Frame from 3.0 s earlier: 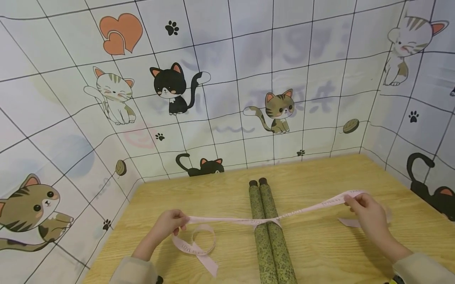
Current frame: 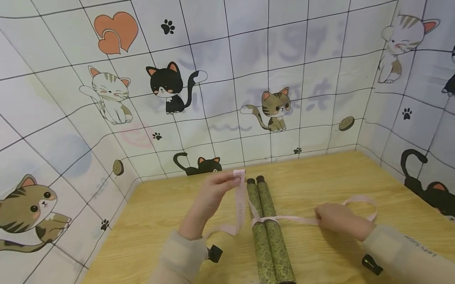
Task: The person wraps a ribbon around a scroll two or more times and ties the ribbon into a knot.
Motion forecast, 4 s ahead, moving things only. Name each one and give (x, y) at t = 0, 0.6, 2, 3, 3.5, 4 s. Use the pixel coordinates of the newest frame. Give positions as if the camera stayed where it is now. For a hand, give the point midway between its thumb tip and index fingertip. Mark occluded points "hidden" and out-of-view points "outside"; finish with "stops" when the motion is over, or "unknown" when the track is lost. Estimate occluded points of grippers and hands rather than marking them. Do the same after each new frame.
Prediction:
pink printed ribbon: (262, 220) (262, 220) (262, 219) (260, 218) (256, 212) (259, 213)
left hand: (244, 178) (236, 169) (239, 174) (239, 177) (240, 179) (247, 178)
right hand: (324, 222) (343, 212) (336, 153) (262, 166) (265, 191) (261, 181)

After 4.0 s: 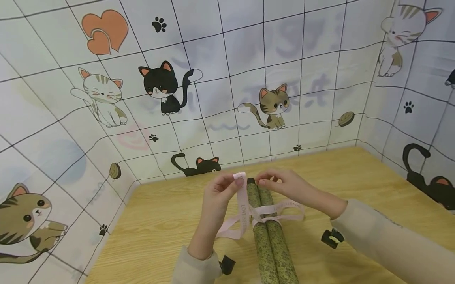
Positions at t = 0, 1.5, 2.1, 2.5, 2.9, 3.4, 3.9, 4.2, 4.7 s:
left hand: (245, 181) (241, 215) (216, 201) (217, 210) (241, 222) (288, 233) (250, 188) (258, 187) (248, 183)
right hand: (260, 182) (253, 180) (256, 168) (261, 161) (261, 163) (258, 170) (255, 177) (253, 178) (259, 204)

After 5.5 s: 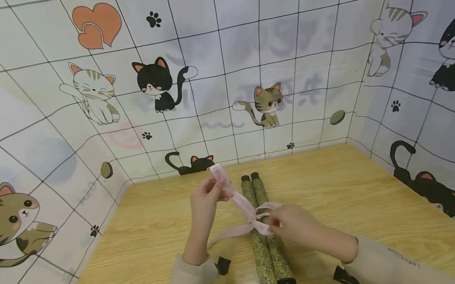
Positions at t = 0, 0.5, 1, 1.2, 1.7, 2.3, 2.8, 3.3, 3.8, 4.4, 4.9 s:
pink printed ribbon: (253, 219) (255, 216) (258, 214) (259, 213) (259, 214) (258, 221) (258, 219) (258, 220) (255, 221) (264, 225) (271, 223)
left hand: (228, 178) (222, 177) (221, 177) (221, 177) (218, 177) (217, 181) (201, 197) (198, 209) (199, 225) (256, 217) (269, 222)
right hand: (273, 232) (294, 221) (319, 215) (330, 215) (354, 222) (349, 220) unknown

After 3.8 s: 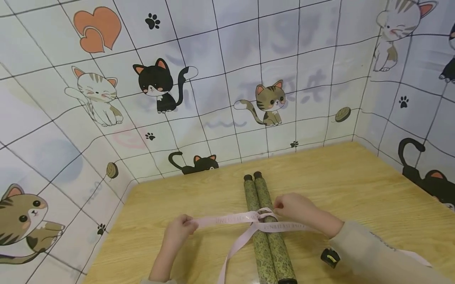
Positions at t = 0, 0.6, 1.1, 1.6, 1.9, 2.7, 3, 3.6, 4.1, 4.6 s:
pink printed ribbon: (257, 221) (265, 225) (272, 223) (268, 213) (267, 211) (266, 213) (266, 212) stops
left hand: (200, 224) (257, 217) (270, 222) (267, 210) (266, 206) (265, 208) (265, 209) (262, 210) stops
right hand: (277, 213) (271, 213) (272, 211) (273, 209) (271, 209) (269, 209) (269, 206) (269, 202) (271, 196) (271, 193)

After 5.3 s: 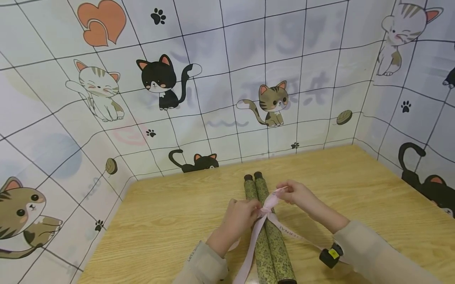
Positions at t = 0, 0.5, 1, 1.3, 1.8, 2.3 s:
left hand: (264, 210) (262, 210) (252, 211) (237, 213) (226, 217) unknown
right hand: (280, 190) (291, 190) (296, 193) (297, 200) (306, 206) unknown

